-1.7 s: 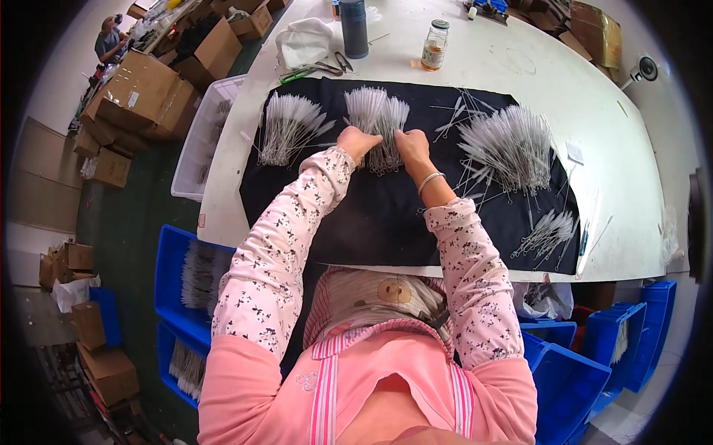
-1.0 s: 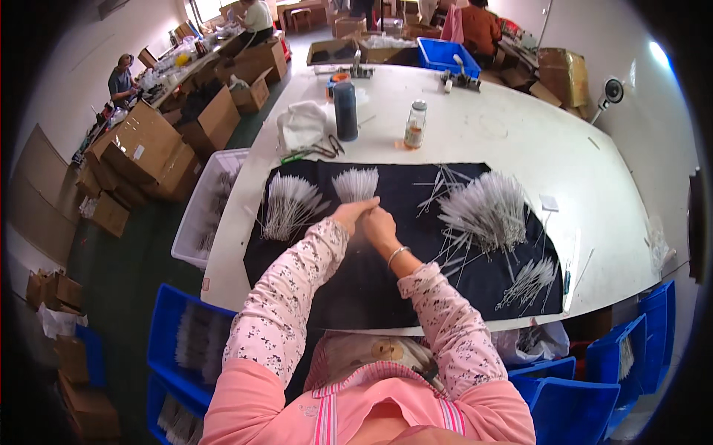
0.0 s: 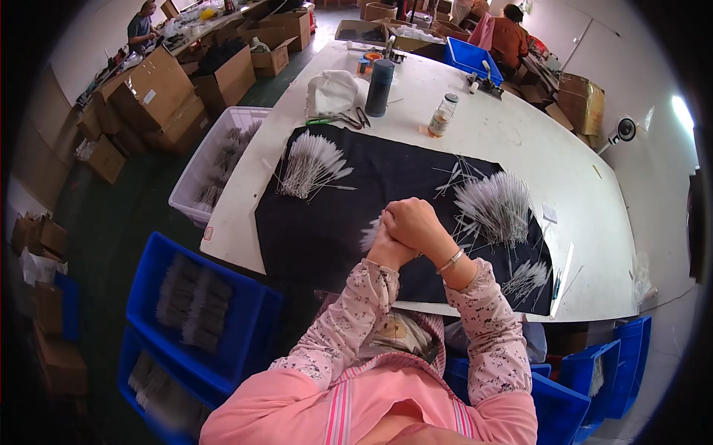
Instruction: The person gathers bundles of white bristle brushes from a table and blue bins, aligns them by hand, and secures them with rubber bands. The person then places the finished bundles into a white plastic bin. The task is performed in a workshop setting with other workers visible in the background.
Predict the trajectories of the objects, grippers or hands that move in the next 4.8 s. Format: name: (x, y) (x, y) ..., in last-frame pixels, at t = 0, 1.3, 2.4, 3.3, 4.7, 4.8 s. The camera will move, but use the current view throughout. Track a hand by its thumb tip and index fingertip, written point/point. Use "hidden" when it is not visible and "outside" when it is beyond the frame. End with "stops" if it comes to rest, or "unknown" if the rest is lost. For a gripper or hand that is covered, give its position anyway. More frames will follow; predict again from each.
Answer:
bundle of white bristle brushes: (374, 234) (405, 236) (417, 250) (346, 253) (218, 316) (223, 312)
left hand: (393, 203)/(407, 205) (431, 261)/(424, 244) (415, 287)/(403, 258) (360, 285)/(309, 245) (234, 318)/(232, 321) (239, 315)/(237, 317)
right hand: (386, 216)/(393, 220) (443, 290)/(436, 276) (420, 269)/(414, 252) (346, 266)/(334, 251) (242, 272)/(231, 265) (243, 272)/(232, 265)

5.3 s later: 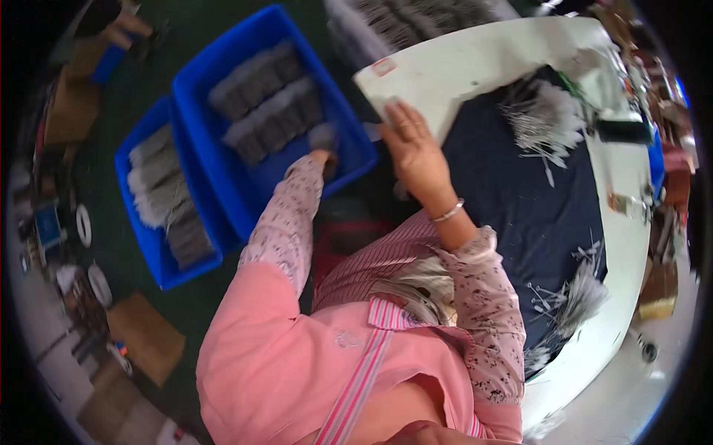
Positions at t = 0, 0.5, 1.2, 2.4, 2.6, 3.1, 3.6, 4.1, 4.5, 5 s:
left hand: (331, 125)/(333, 132) (342, 133)/(340, 139) (348, 145)/(341, 149) (505, 70)/(483, 54) (501, 74)/(484, 57) (520, 67)/(502, 63) (550, 98)/(510, 73) (550, 111)/(523, 102) (558, 105)/(536, 110) (547, 103)/(527, 100)
right hand: (396, 145)/(384, 127) (393, 141)/(383, 127) (395, 148)/(385, 133) (470, 143)/(473, 130) (533, 152)/(526, 147) (530, 112)/(522, 115) (519, 100)/(512, 106) (530, 98)/(516, 108) (525, 103)/(520, 108) (525, 108)/(522, 110)

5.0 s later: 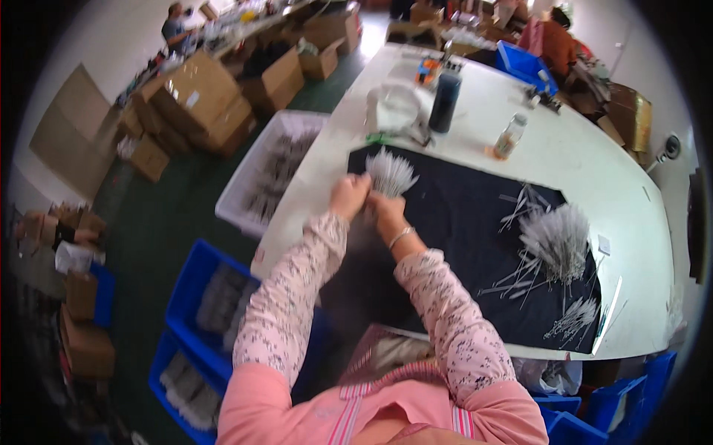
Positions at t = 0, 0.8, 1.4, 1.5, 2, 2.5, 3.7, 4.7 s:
bundle of white bristle brushes: (388, 181) (385, 182) (360, 209) (365, 214) (409, 253) (446, 287) (428, 291) (274, 336)
left hand: (370, 177)/(364, 188) (322, 188)/(321, 183) (390, 213)/(390, 209) (387, 213)/(395, 215) (419, 237)/(433, 240) (424, 227)/(434, 229) (452, 270)/(467, 269) (291, 333)/(283, 342)
right hand: (369, 193)/(374, 194) (367, 201)/(376, 194) (373, 229)/(380, 207) (384, 238)/(389, 212) (407, 262)/(420, 257) (409, 244)/(424, 246) (446, 291)/(445, 274) (302, 293)/(289, 270)

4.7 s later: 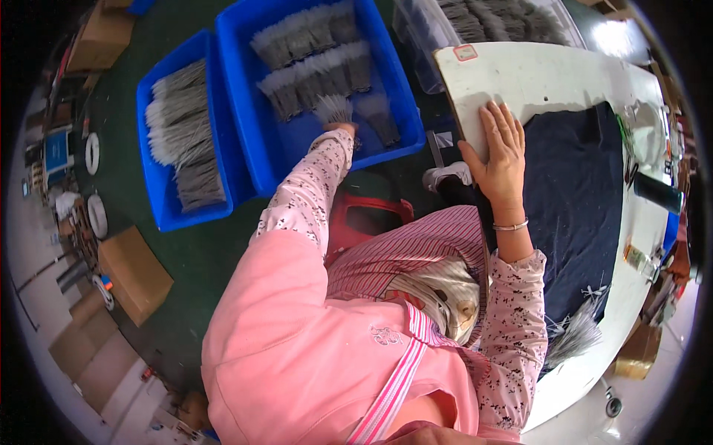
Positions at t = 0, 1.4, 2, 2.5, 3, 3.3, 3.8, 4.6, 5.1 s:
bundle of white bristle brushes: (335, 115) (361, 123) hidden hidden hidden hidden hidden hidden hidden
few loose white wire brushes: hidden hidden hidden hidden (569, 356) (569, 356) (573, 354) (577, 350) (578, 344)
left hand: (351, 124)/(331, 124) (378, 136)/(367, 136) (365, 39)/(367, 46) (544, 101)/(543, 79) (548, 347)/(551, 353) (521, 358)/(529, 364) (507, 364)/(520, 365) stops
right hand: (467, 141)/(484, 108) (465, 161)/(488, 125) (468, 138)/(484, 120) (565, 357)/(566, 353) (544, 361)/(539, 365) (542, 367)/(542, 366) (570, 359)/(569, 357) (565, 348)/(560, 348) (564, 353)/(564, 351)

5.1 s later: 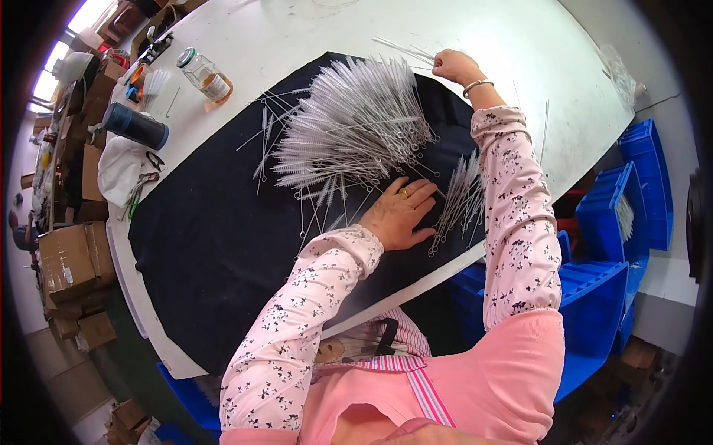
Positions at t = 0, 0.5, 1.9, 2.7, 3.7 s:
bundle of white bristle brushes: hidden hidden (417, 90) (414, 86) (379, 136)
few loose white wire brushes: (410, 52) (407, 36) hidden hidden hidden
left hand: (430, 231)/(432, 201) (431, 231)/(432, 201) (395, 170)/(388, 122) (395, 174)/(396, 136) (373, 197)/(388, 150)
right hand: (435, 70)/(436, 67) (427, 41)/(428, 43) (405, 97)/(404, 94) (402, 92)/(404, 90) (370, 114)/(352, 132)

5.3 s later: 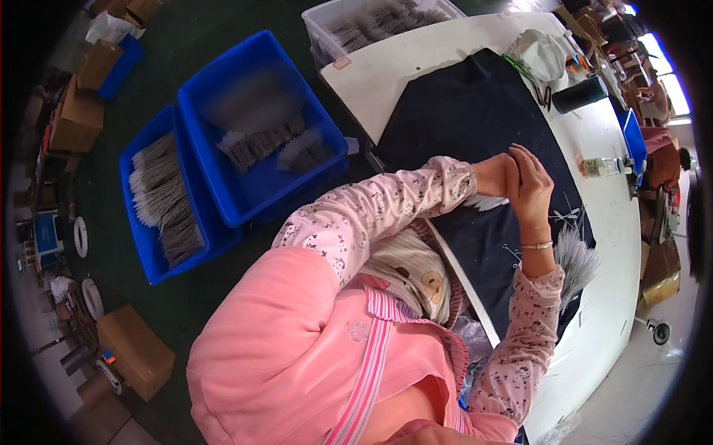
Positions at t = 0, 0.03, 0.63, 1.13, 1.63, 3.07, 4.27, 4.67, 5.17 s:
bundle of white bristle brushes: (488, 199) (487, 200) (488, 196) (547, 200) (487, 206) (512, 189) (491, 177) (495, 175) (506, 195)
left hand: (512, 194)/(519, 189) (513, 194)/(519, 189) (503, 205)/(514, 189) (474, 189)/(476, 172) (490, 245)/(486, 240) (515, 234)/(516, 212) (493, 220)/(489, 196) (496, 215)/(491, 194) (496, 229)/(495, 219)
right hand: (510, 163)/(514, 153) (510, 164)/(514, 154) (515, 172)/(526, 186) (570, 220)/(562, 222) (479, 236)/(474, 228) (529, 262)/(525, 234) (520, 218)/(517, 209) (524, 217)/(520, 205) (520, 222)/(515, 213)

